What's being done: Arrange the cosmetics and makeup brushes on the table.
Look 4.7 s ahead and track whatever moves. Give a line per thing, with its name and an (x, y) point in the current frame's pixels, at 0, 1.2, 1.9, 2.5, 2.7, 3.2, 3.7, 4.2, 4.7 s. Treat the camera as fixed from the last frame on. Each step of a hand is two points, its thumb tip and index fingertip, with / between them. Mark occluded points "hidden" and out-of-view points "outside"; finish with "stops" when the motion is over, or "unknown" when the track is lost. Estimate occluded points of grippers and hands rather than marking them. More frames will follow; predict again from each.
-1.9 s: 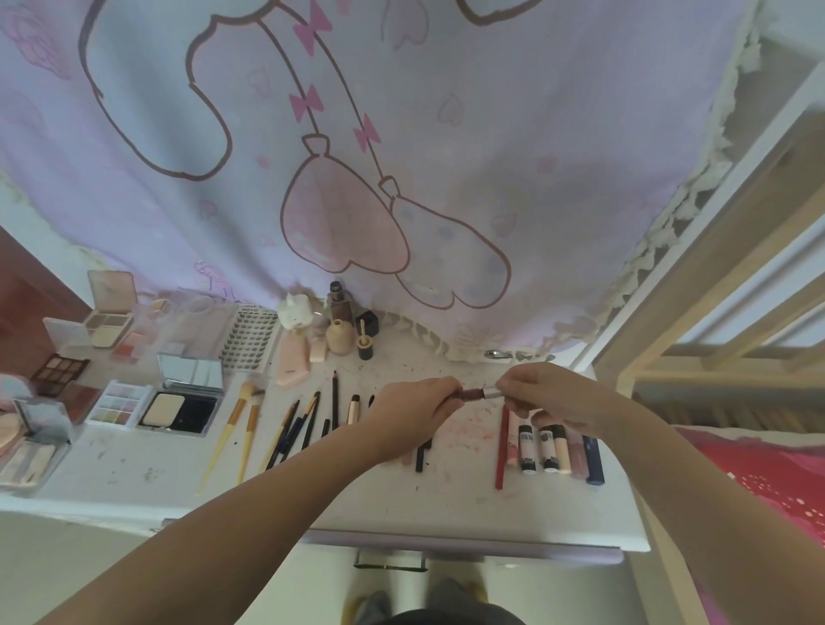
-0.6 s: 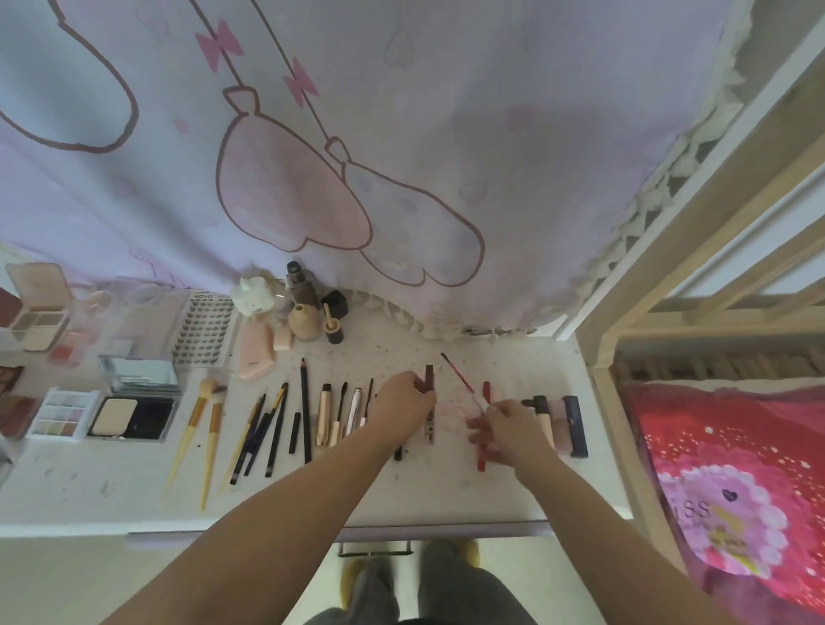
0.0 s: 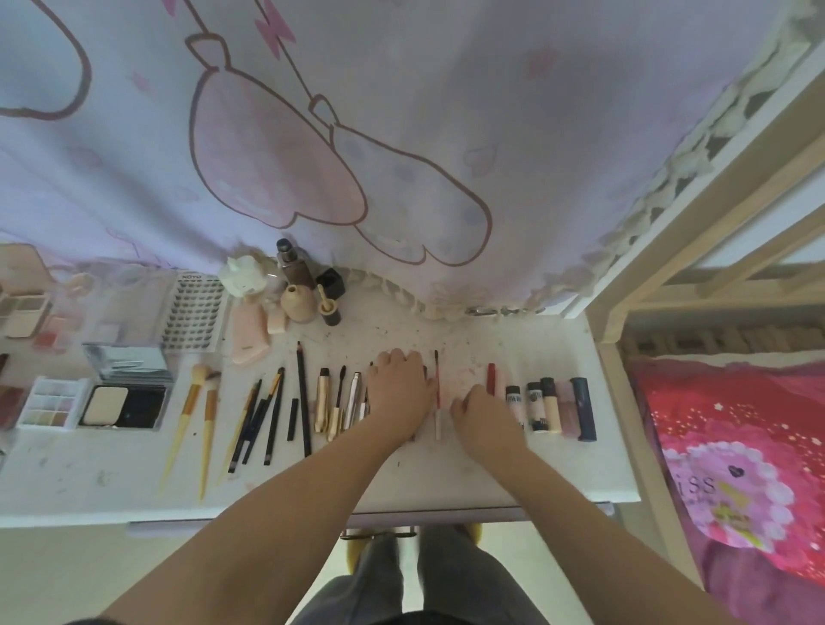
red lip liner pen: (491, 380) (457, 379) (428, 396) (446, 421) (460, 402) stops
red lip liner cap: hidden hidden (475, 384) (452, 408) (445, 415) stops
slim pink lipstick: (502, 401) (502, 401) (502, 401) (502, 401) (499, 393) (491, 374) (488, 373) (421, 385) (468, 340)
small pink lipstick cap: hidden hidden hidden hidden hidden hidden hidden (532, 355) (499, 346)
left hand: (429, 367)/(411, 362) (446, 368)/(446, 386) (433, 390)/(435, 397) (433, 382)/(423, 385) (433, 370)/(424, 373) (503, 388)/(480, 384) (479, 374)/(465, 384) (417, 391)/(408, 401) (468, 347)/(465, 340)
right hand: (460, 395)/(470, 401) (461, 349)/(463, 366) (474, 386)/(473, 395) (456, 395)/(463, 394) (468, 375)/(472, 383) (485, 358)/(502, 369) (480, 348)/(490, 375) (526, 345)/(526, 361) (495, 339)/(495, 343)

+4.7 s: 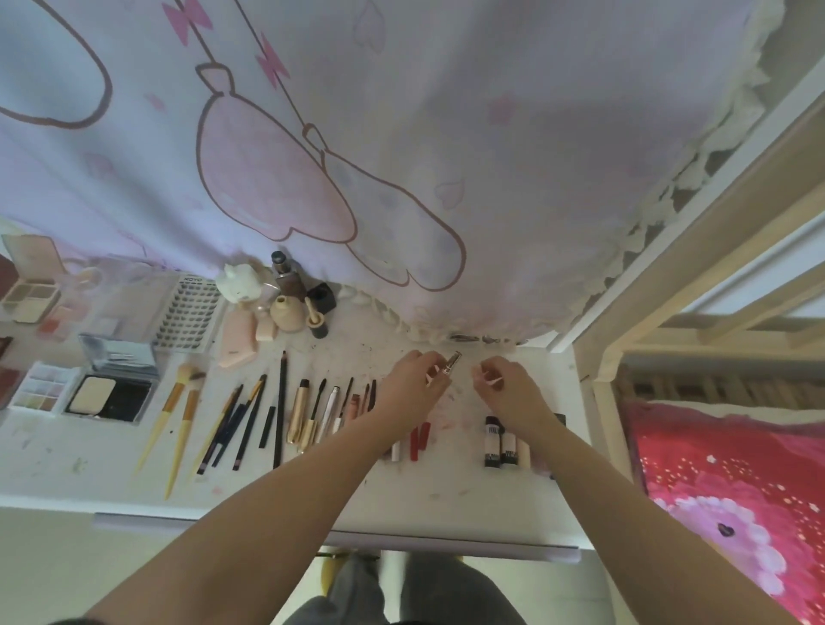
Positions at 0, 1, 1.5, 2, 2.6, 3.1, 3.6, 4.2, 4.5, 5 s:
white and black lip tint tube: (492, 442) (491, 429) (460, 405) (434, 420) (436, 424) (432, 411) (444, 402) stops
lip tint applicator cap: hidden hidden hidden hidden (482, 428) (481, 406) (466, 407) stops
white and black lip tint tube: (509, 446) (509, 446) (509, 446) (509, 446) (509, 446) hidden hidden (503, 430) (496, 428) (459, 457)
left hand: (447, 372)/(445, 364) (492, 434)/(473, 423) (457, 411)/(454, 421) (438, 421)/(435, 428) (440, 426)/(438, 417) (446, 414)/(441, 406) (445, 404)/(439, 394) (503, 441)/(483, 436) (496, 433)/(480, 428) (455, 458)/(455, 461)
right hand: (474, 367)/(475, 370) (497, 406)/(492, 407) (458, 388)/(470, 413) (441, 406)/(446, 418) (487, 421)/(486, 429) (478, 409)/(482, 405) (465, 410)/(467, 403) (495, 396)/(503, 398) (489, 393)/(508, 409) (470, 454)/(468, 451)

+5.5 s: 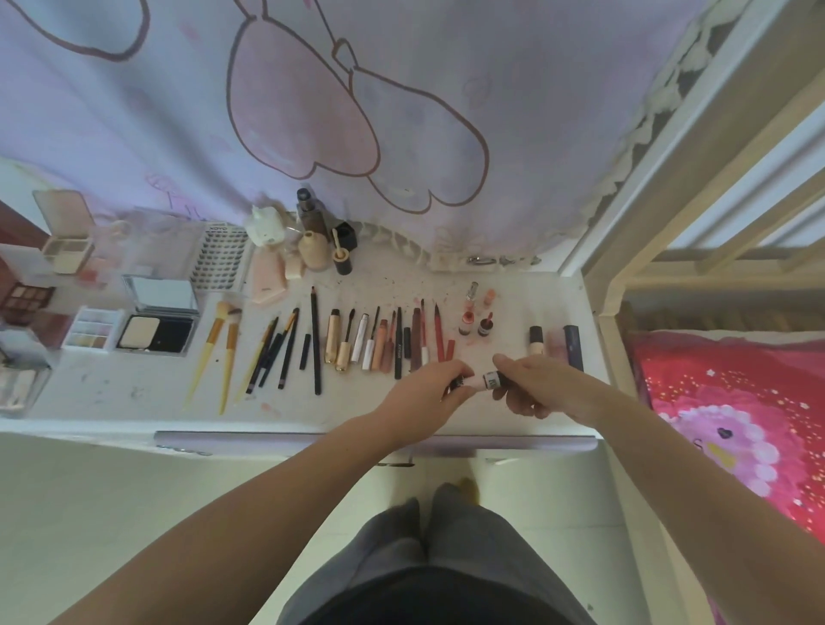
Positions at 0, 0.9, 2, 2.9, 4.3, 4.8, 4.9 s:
white and black lip tint tube: (478, 383) (462, 355) stops
lip tint applicator cap: hidden (516, 349) (478, 353) stops
peach lip gloss tube: (536, 341) (536, 341) (545, 342) (572, 320) (528, 294) stops
black lip gloss applicator cap: hidden hidden hidden (571, 315) (545, 289) (534, 291) (534, 291)
left hand: (474, 385)/(474, 376) (468, 359)/(464, 353) (539, 368)/(534, 363) (554, 323)/(550, 336) (520, 295)/(517, 295) (530, 319)/(518, 310) (547, 334)/(536, 336)
right hand: (489, 360)/(492, 395) (515, 353)/(506, 351) (546, 314)/(539, 316) (551, 303)/(550, 319) (539, 298)/(532, 289) (548, 299)/(539, 285) (556, 305)/(545, 303)

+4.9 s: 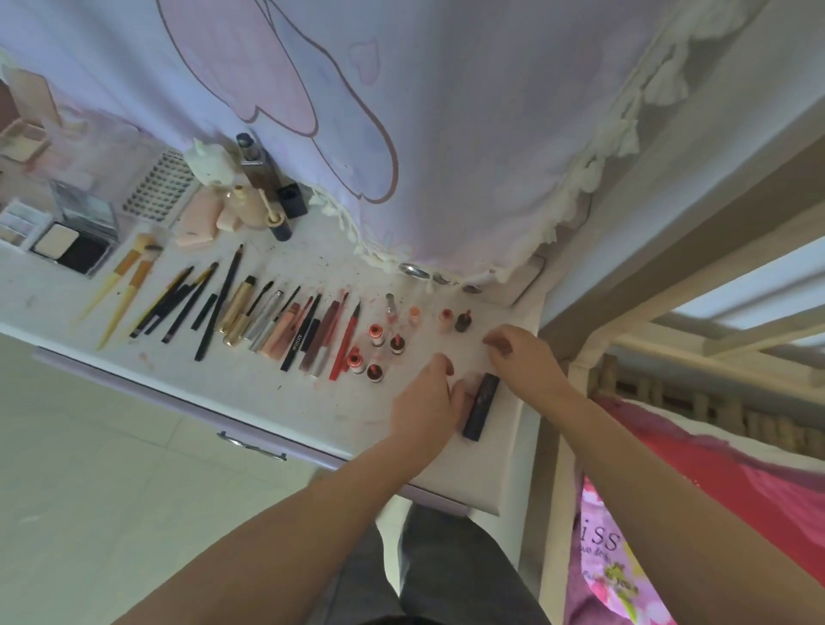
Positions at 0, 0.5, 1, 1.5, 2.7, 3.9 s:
dusty pink lip gloss tube: (465, 397) (463, 366) (475, 367) (474, 372) (482, 377) (423, 380)
left hand: (461, 376)/(450, 373) (462, 370)/(448, 370) (467, 361)/(471, 370) (468, 369)/(471, 372) (467, 371)/(470, 374) (429, 371)/(434, 392)
right hand: (490, 345)/(483, 338) (454, 335)/(468, 362) (480, 351)/(473, 365) (480, 367)/(473, 367) (483, 351)/(482, 390) (518, 367)/(505, 351)

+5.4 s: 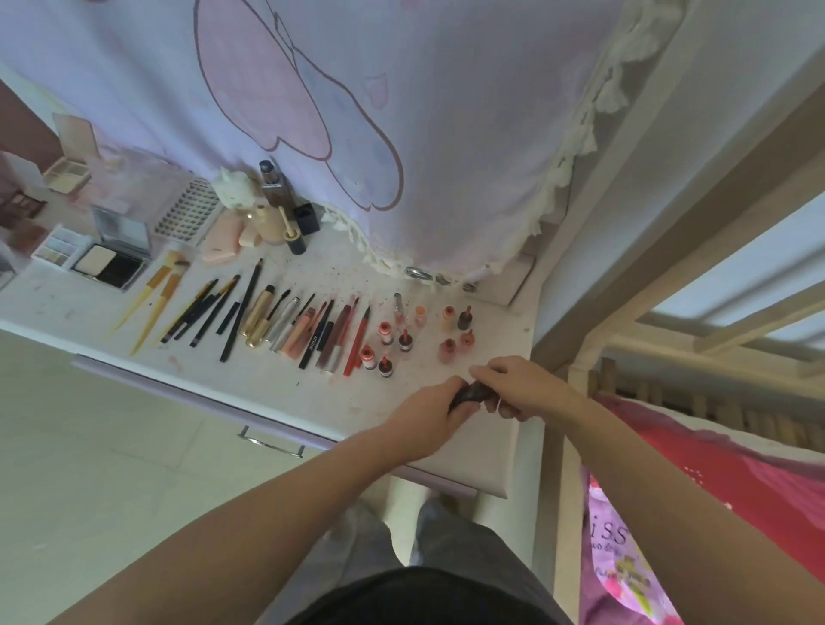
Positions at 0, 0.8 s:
navy lipstick: (469, 394) (417, 382)
left hand: (475, 399)/(465, 396) (428, 382)/(425, 370)
right hand: (467, 364)/(479, 390) (456, 385)/(455, 371)

